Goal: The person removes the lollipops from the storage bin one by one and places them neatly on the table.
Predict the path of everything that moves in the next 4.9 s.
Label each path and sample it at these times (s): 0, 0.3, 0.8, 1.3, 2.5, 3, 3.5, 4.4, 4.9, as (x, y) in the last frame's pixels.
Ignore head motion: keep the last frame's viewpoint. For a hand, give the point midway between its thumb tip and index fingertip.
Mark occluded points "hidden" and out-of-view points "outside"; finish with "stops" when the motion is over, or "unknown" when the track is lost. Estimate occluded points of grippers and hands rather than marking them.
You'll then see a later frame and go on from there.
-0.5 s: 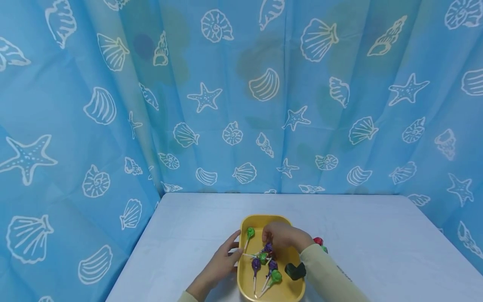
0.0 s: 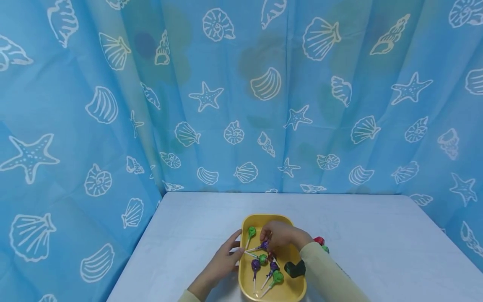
purple lollipop: (264, 246) (264, 245) (263, 241) (269, 236) (301, 240) (312, 241) (325, 246) (323, 259) (321, 260)
right hand: (267, 242) (267, 242) (265, 239) (273, 233) (302, 237) (312, 238) (324, 242) (325, 255) (325, 256)

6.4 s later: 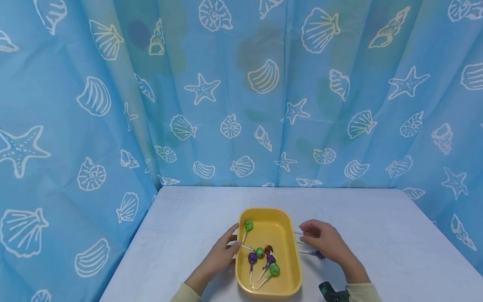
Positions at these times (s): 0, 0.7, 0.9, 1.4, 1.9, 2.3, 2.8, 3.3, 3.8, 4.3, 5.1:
right hand: (300, 230) (285, 224) (281, 224) (273, 227) (270, 231) (269, 234) (269, 239) (271, 243) (272, 246) (267, 249) (263, 249)

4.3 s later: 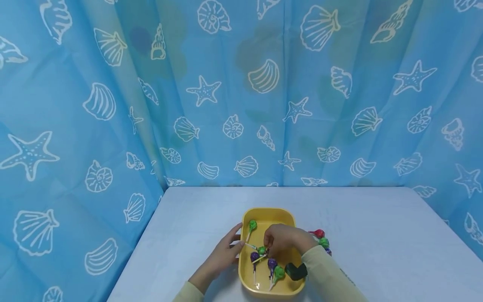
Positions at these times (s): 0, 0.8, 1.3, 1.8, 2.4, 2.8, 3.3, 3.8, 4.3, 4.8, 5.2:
red lollipop with yellow stick: (268, 253) (265, 253) (265, 249) (268, 239) (279, 231) (286, 228) (298, 230) (312, 234) (327, 244) (329, 259) (328, 261)
right hand: (271, 248) (267, 249) (267, 248) (270, 239) (279, 229) (285, 227) (296, 226) (310, 230) (324, 239) (325, 254) (326, 258)

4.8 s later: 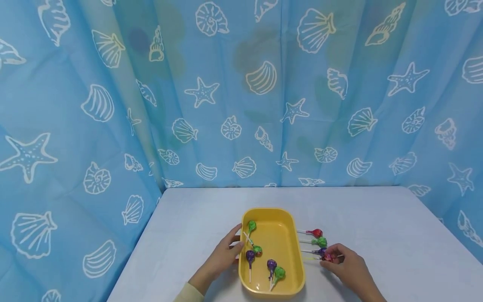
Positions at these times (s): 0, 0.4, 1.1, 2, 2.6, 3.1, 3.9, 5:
right hand: (323, 253) (325, 257) (324, 257) (319, 242) (302, 230) (289, 222) (270, 217) (258, 217)

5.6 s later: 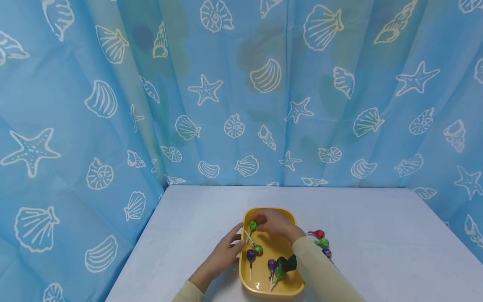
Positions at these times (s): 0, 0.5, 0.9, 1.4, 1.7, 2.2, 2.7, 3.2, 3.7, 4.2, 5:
green lollipop: (253, 226) (255, 233) (255, 235) (256, 237) (256, 237) (257, 235) (264, 224) (273, 220) (285, 222) (301, 226) (319, 238)
right hand: (259, 222) (260, 229) (258, 231) (260, 233) (259, 232) (259, 232) (268, 221) (277, 217) (288, 218) (302, 223) (320, 234)

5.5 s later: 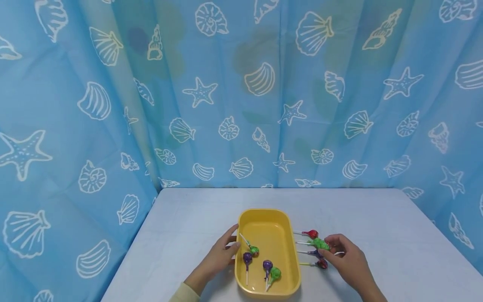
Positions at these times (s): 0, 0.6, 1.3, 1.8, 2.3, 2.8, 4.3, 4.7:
green lollipop: (321, 246) (321, 263) (321, 273) (321, 273) (321, 273) (321, 273) hidden hidden
right hand: (322, 241) (322, 258) (323, 270) (325, 270) (319, 253) (298, 239) (265, 234) (260, 236)

